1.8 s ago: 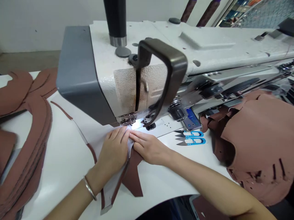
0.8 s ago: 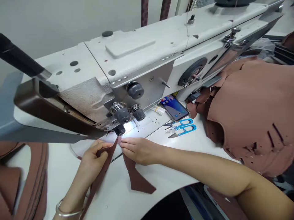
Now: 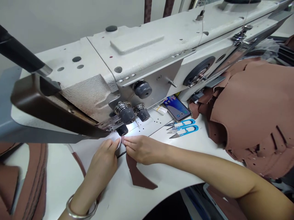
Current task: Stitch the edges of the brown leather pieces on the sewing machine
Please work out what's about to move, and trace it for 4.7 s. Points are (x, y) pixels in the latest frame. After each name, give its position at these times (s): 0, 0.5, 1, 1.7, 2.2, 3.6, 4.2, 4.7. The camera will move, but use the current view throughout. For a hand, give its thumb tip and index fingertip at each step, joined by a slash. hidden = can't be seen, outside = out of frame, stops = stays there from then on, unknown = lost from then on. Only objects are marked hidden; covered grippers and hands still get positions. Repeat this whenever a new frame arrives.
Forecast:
large brown leather panel with grey backing: (90, 154) (91, 153) (93, 152) (92, 152) (92, 150) (90, 149) (90, 147) (91, 146)
left hand: (109, 152)/(119, 139) (112, 150)/(120, 139) (115, 145)/(121, 145) (118, 144)/(122, 144) (117, 143)/(120, 146) (117, 144)/(119, 144) (115, 146)/(121, 141) (115, 145)/(122, 139)
right hand: (129, 152)/(127, 147) (128, 151)/(126, 146) (126, 151)/(122, 144) (125, 159)/(122, 150) (127, 164)/(123, 154) (123, 166)/(119, 156) (123, 167)/(118, 158) (122, 164)/(117, 155)

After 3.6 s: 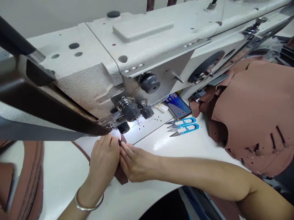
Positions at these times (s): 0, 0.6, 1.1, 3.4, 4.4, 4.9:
large brown leather panel with grey backing: (88, 147) (89, 145) (90, 143) (86, 127) (70, 161) (79, 203)
left hand: (116, 142)/(119, 142) (114, 144)/(120, 138) (115, 142)/(121, 137) (113, 136)/(118, 138) (94, 190)/(106, 190) outside
right hand: (123, 164)/(119, 154) (122, 165)/(118, 156) (122, 162)/(116, 152) (120, 154)/(110, 147) (128, 161)/(119, 159) (103, 184)/(111, 196)

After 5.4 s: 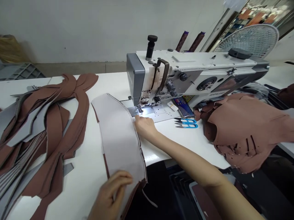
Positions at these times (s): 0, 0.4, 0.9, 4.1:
large brown leather panel with grey backing: (119, 141) (126, 138) (125, 132) (123, 141)
left hand: (122, 182)/(130, 181) (107, 160)/(102, 150) (129, 161)/(127, 151) (114, 165)/(113, 168)
right hand: (136, 123)/(136, 124) (121, 172)/(129, 155) (134, 154)/(133, 149) unknown

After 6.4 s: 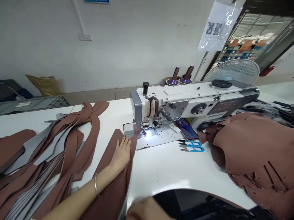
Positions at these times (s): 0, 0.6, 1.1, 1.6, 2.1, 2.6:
large brown leather panel with grey backing: (113, 180) (105, 178) (98, 202) (103, 205) (134, 191) (139, 180)
brown leather strip with grey backing: hidden outside (2, 191) (80, 170) (121, 180) (127, 167)
left hand: (127, 148)/(130, 141) outside unknown
right hand: (131, 190)/(126, 185) (131, 148)/(126, 146) (131, 151)/(125, 146) (129, 153)/(125, 147) (138, 162)/(134, 157) (144, 158)/(140, 154)

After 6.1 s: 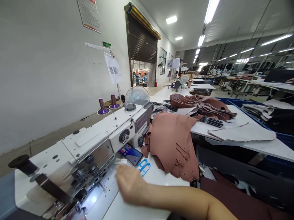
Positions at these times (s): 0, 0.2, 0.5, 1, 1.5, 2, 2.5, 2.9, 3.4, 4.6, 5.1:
right hand: (118, 183)/(116, 180) (138, 140)/(136, 135) (135, 146)/(131, 142) outside outside outside outside outside outside outside outside

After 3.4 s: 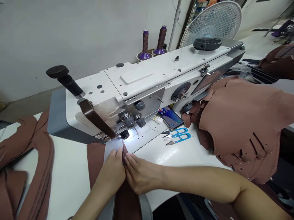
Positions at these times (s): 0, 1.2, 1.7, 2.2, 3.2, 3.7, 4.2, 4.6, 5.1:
large brown leather panel with grey backing: (126, 199) (126, 197) (125, 195) (121, 193) (121, 190) (121, 188) (120, 184) (117, 179) (114, 177)
brown leather strip with grey backing: (109, 180) (110, 177) (110, 171) (108, 160) (106, 150) (109, 149) (107, 147) (106, 147) (115, 145)
left hand: (116, 162)/(121, 148) (118, 162)/(122, 147) (119, 159)/(122, 146) (116, 161)/(122, 147) (119, 151)/(124, 146) (113, 161)/(119, 152) (117, 156)/(121, 152) (116, 151)/(122, 152) (114, 152)/(120, 153)
right hand: (127, 173)/(124, 165) (128, 172)/(127, 169) (126, 170)/(126, 167) (125, 168)/(126, 165) (125, 165)/(123, 160) (125, 166)/(123, 159) (124, 165)/(122, 158) (124, 162)/(121, 155) (126, 167)/(123, 161)

